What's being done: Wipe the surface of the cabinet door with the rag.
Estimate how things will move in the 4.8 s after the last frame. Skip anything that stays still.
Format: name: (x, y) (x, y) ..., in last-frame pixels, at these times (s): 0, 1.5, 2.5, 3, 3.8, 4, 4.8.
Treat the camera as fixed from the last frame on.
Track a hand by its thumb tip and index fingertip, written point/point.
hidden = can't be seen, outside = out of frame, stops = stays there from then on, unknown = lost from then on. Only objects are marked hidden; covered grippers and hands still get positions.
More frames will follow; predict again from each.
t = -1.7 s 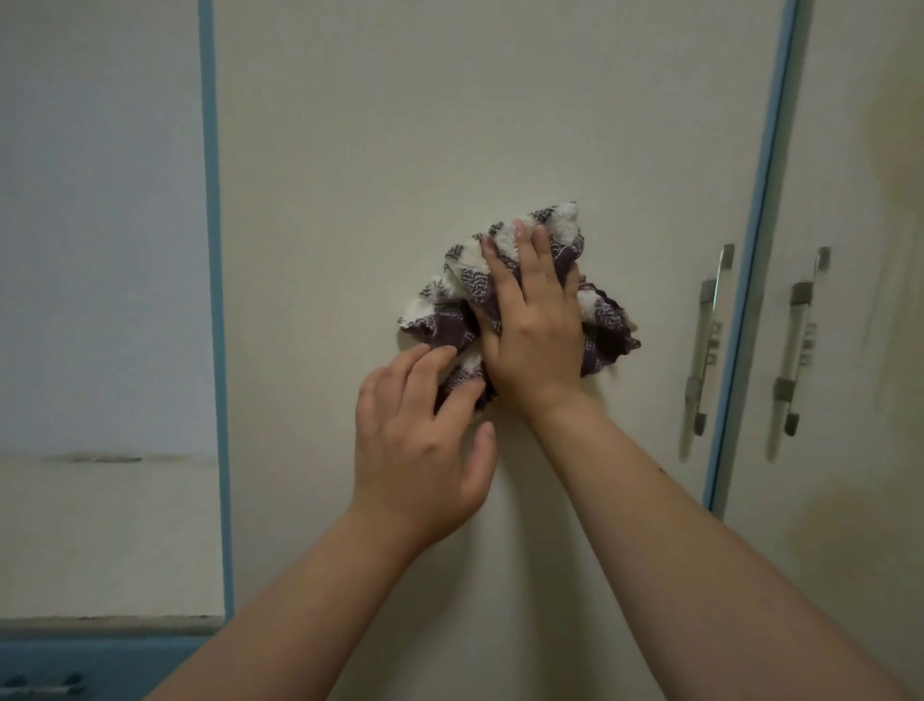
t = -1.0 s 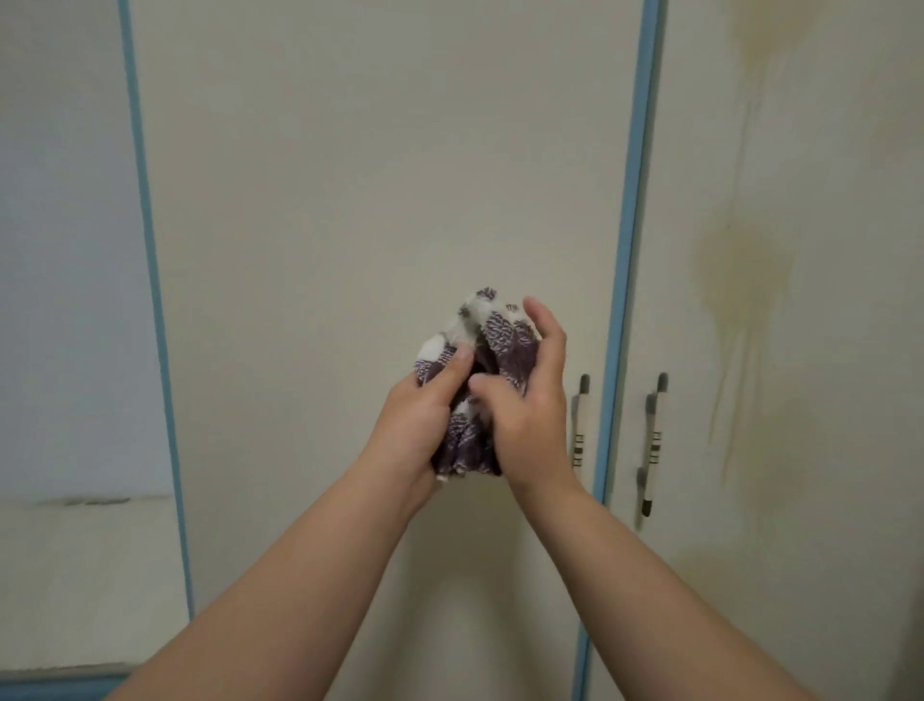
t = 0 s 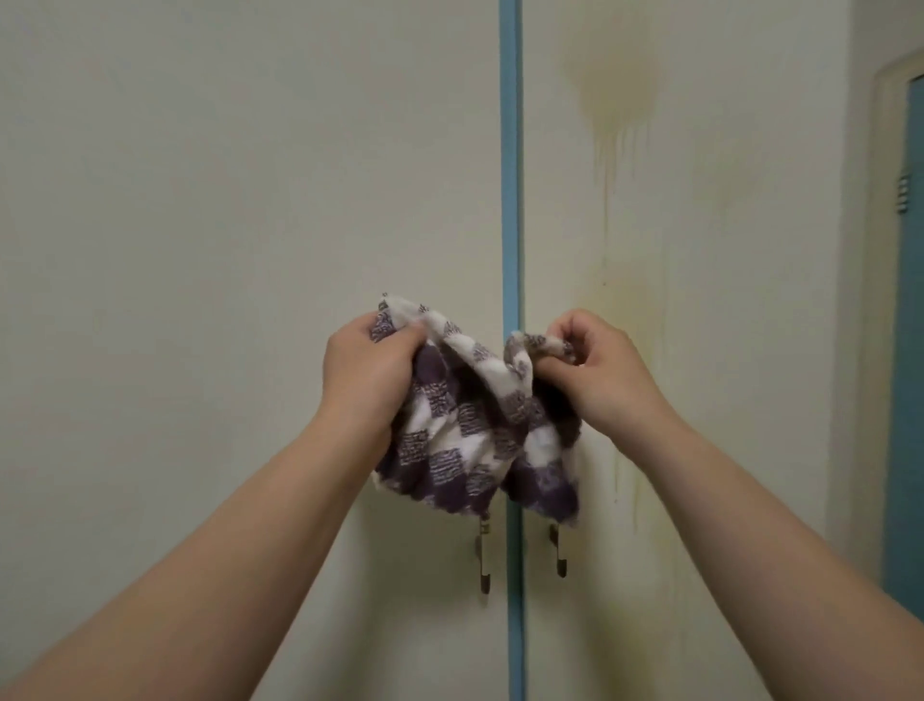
purple and white checkered rag: (474, 419) (649, 361) (634, 282) (633, 157) outside outside outside
left hand: (424, 324)/(426, 335) (588, 327)/(554, 310) (644, 279)/(593, 220) (643, 147)/(608, 71) outside outside outside
right hand: (527, 355)/(546, 353) (718, 322)/(705, 317) (657, 311)/(636, 259) (663, 187)/(639, 129) outside outside outside

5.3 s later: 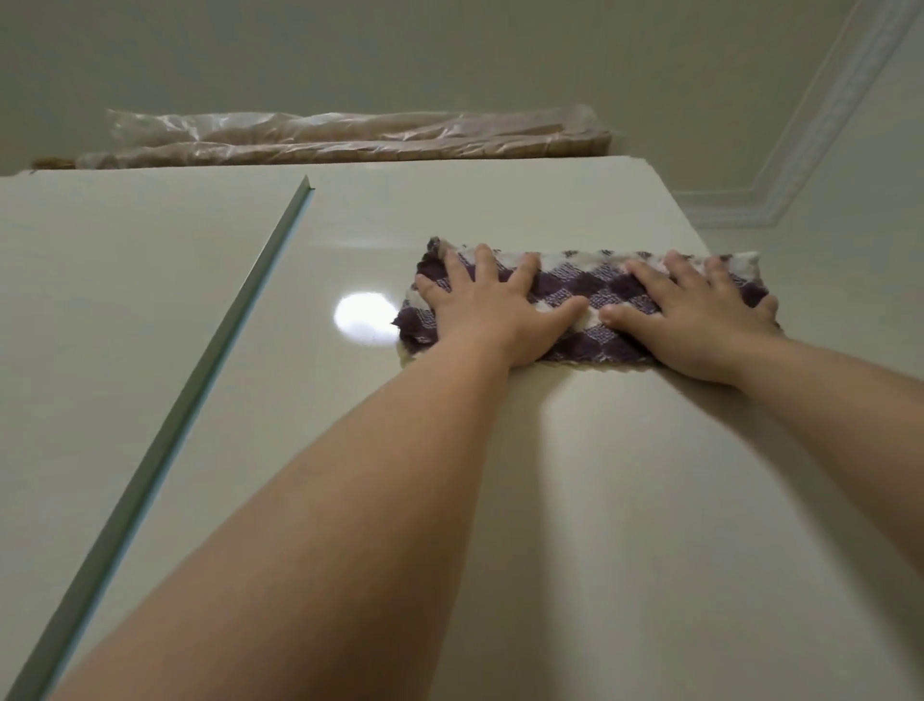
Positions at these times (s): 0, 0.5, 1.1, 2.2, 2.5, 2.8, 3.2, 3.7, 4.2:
purple and white checkered rag: (589, 308) (426, 280) (389, 309) (615, 476) (502, 526) (363, 543) (301, 666) (354, 662) outside
left hand: (586, 299)/(537, 249) (416, 277)/(374, 232) (379, 309)/(328, 260) (614, 477)/(527, 369) (485, 532)/(413, 405) (324, 555)/(272, 426) (269, 687)/(212, 512) (357, 695)/(279, 504) outside/(566, 559)
right hand: (603, 304)/(631, 257) (443, 273)/(468, 227) (406, 306)/(428, 254) (655, 486)/(680, 393) (529, 540)/(572, 431) (384, 551)/(437, 437) (330, 689)/(412, 524) (401, 647)/(461, 502) outside/(759, 578)

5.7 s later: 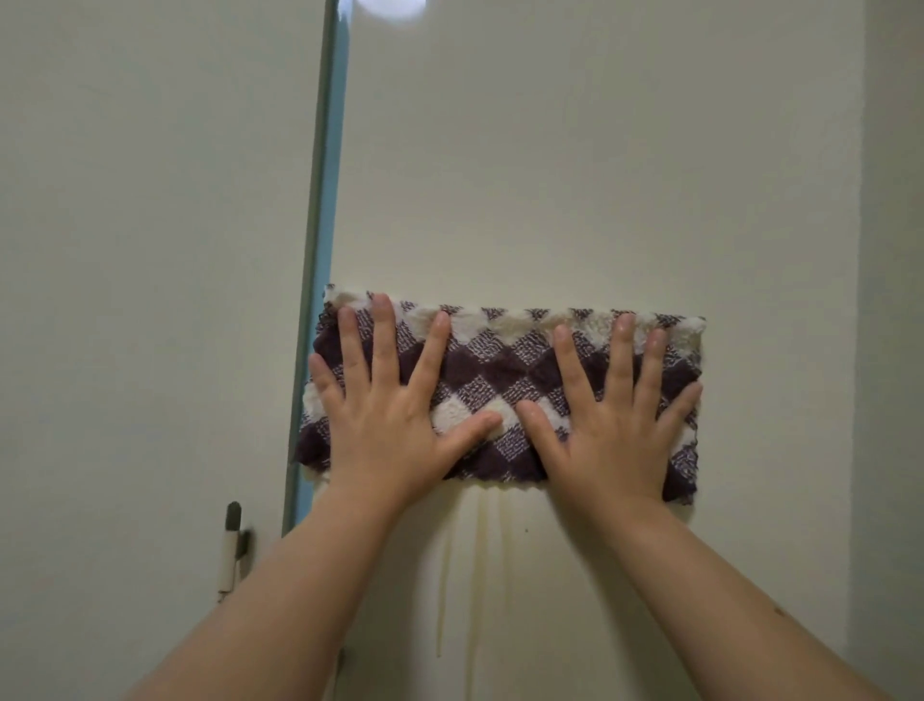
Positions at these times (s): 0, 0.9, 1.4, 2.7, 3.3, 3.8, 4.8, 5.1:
purple and white checkered rag: (502, 396) (538, 479) (666, 480) (533, 578) (549, 646) (683, 679) outside outside
left hand: (499, 404)/(434, 308) (545, 489)/(469, 397) (681, 493)/(603, 394) (529, 598)/(460, 496) (553, 652)/(482, 556) (686, 687)/(616, 579) outside/(379, 672) outside/(381, 662)
right hand: (524, 393)/(564, 324) (573, 484)/(606, 410) (705, 490)/(735, 415) (563, 580)/(600, 504) (586, 646)/(621, 573) (719, 687)/(752, 611) outside/(530, 669) outside/(529, 666)

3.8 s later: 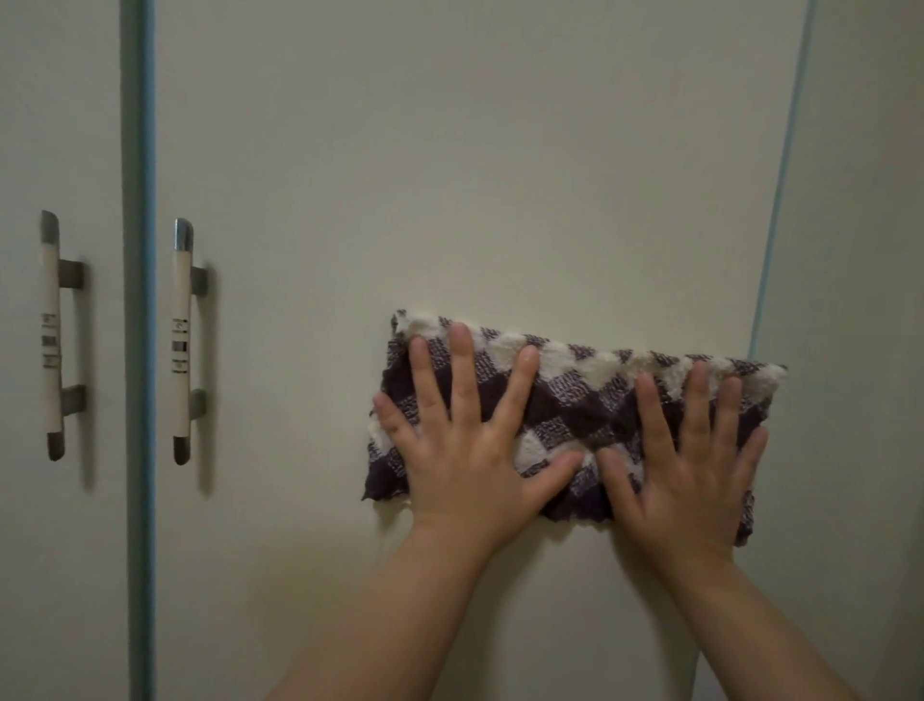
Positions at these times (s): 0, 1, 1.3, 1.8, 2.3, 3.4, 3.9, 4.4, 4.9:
purple and white checkered rag: (572, 431) (339, 505) (337, 506) (250, 515) (237, 545) (602, 675) outside outside outside
left hand: (574, 437)/(512, 338) (338, 518)/(251, 423) (331, 512)/(260, 422) (216, 548)/(184, 453) (203, 614)/(138, 521) outside/(145, 650) outside/(164, 649) outside outside
right hand: (607, 438)/(649, 365) (380, 496)/(416, 424) (364, 498)/(415, 420) (253, 479)/(275, 416) (217, 508)/(212, 461) (548, 663)/(624, 603) outside/(512, 631) outside/(170, 665) outside/(180, 691)

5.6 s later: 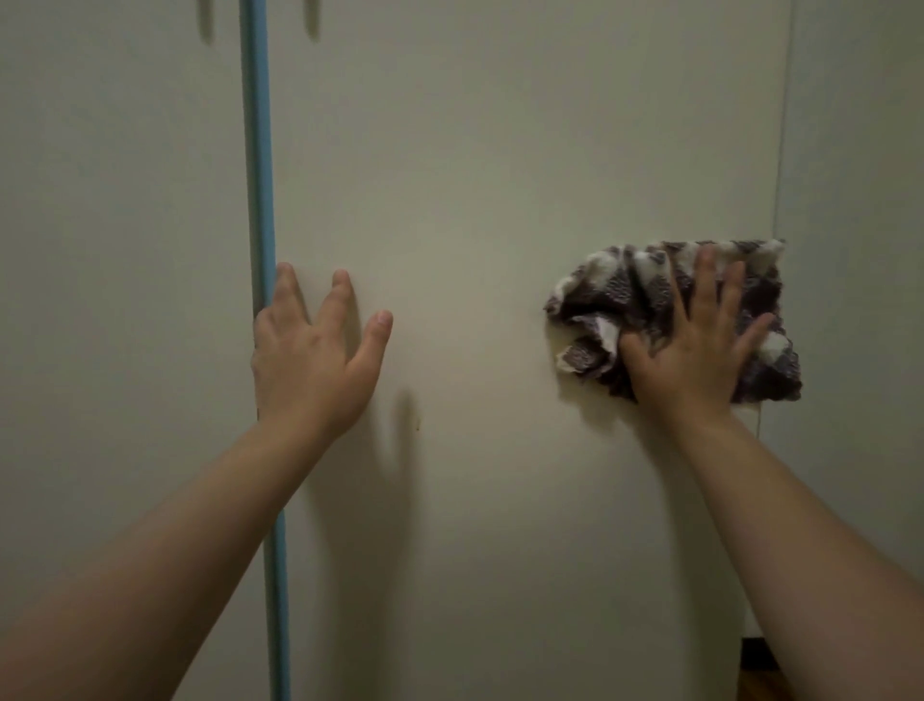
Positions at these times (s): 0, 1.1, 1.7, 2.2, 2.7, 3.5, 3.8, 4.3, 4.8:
purple and white checkered rag: (679, 321) (367, 417) (316, 484) (323, 512) (473, 493) (680, 531) (685, 582) (540, 585) (380, 555)
left hand: (378, 307)/(337, 262) (339, 368)/(319, 304) (350, 466)/(317, 396) (360, 551)/(314, 476) (424, 553)/(387, 478) (393, 524)/(331, 461) (380, 527)/(332, 459) (361, 535)/(329, 467) (333, 605)/(294, 528)
right hand: (620, 332)/(661, 254) (311, 448)/(328, 357) unknown

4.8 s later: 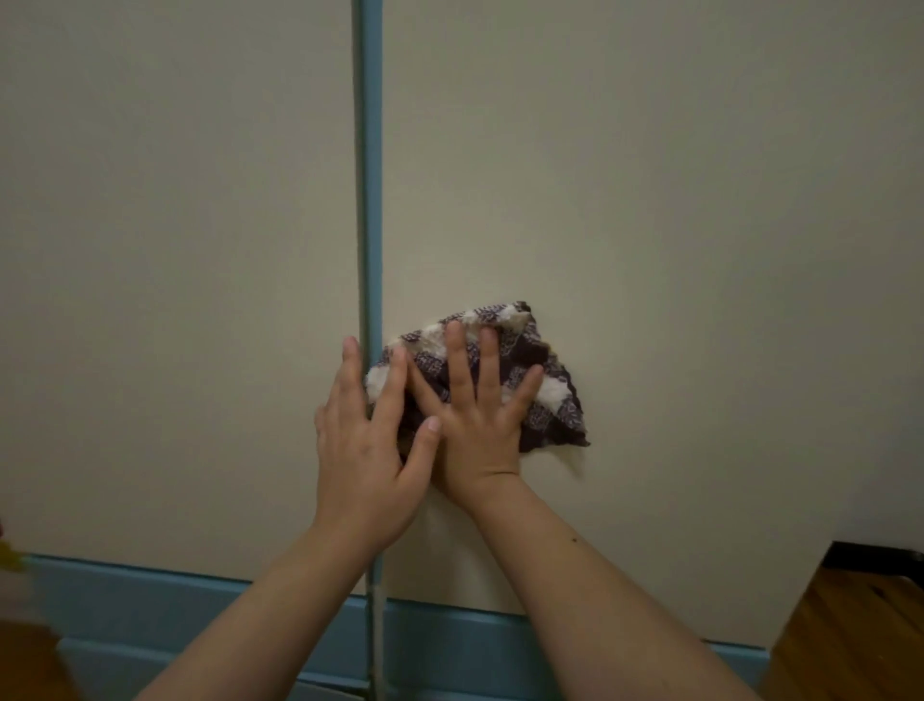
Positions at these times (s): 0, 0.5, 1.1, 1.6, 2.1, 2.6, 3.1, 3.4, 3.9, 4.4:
purple and white checkered rag: (474, 384) (427, 383) (525, 462) (705, 530) (753, 570) (712, 637) (537, 588) (461, 570) (430, 502) (491, 423)
left hand: (434, 415)/(392, 342) (434, 424)/(393, 359) (459, 463)/(415, 398) (489, 483)/(434, 406) (495, 484)/(440, 404) (478, 537)/(420, 455) (431, 543)/(406, 469) (409, 543)/(392, 473) (411, 545)/(388, 468) (486, 521)/(461, 445)
right hand: (402, 395)/(408, 338) (371, 388)/(381, 335) (466, 480)/(472, 426) (644, 529)/(675, 474) (710, 573)/(764, 514) (659, 633)/(706, 573) (493, 602)/(488, 547) (428, 585)/(402, 543) (398, 524)/(380, 476) (447, 439)/(443, 387)

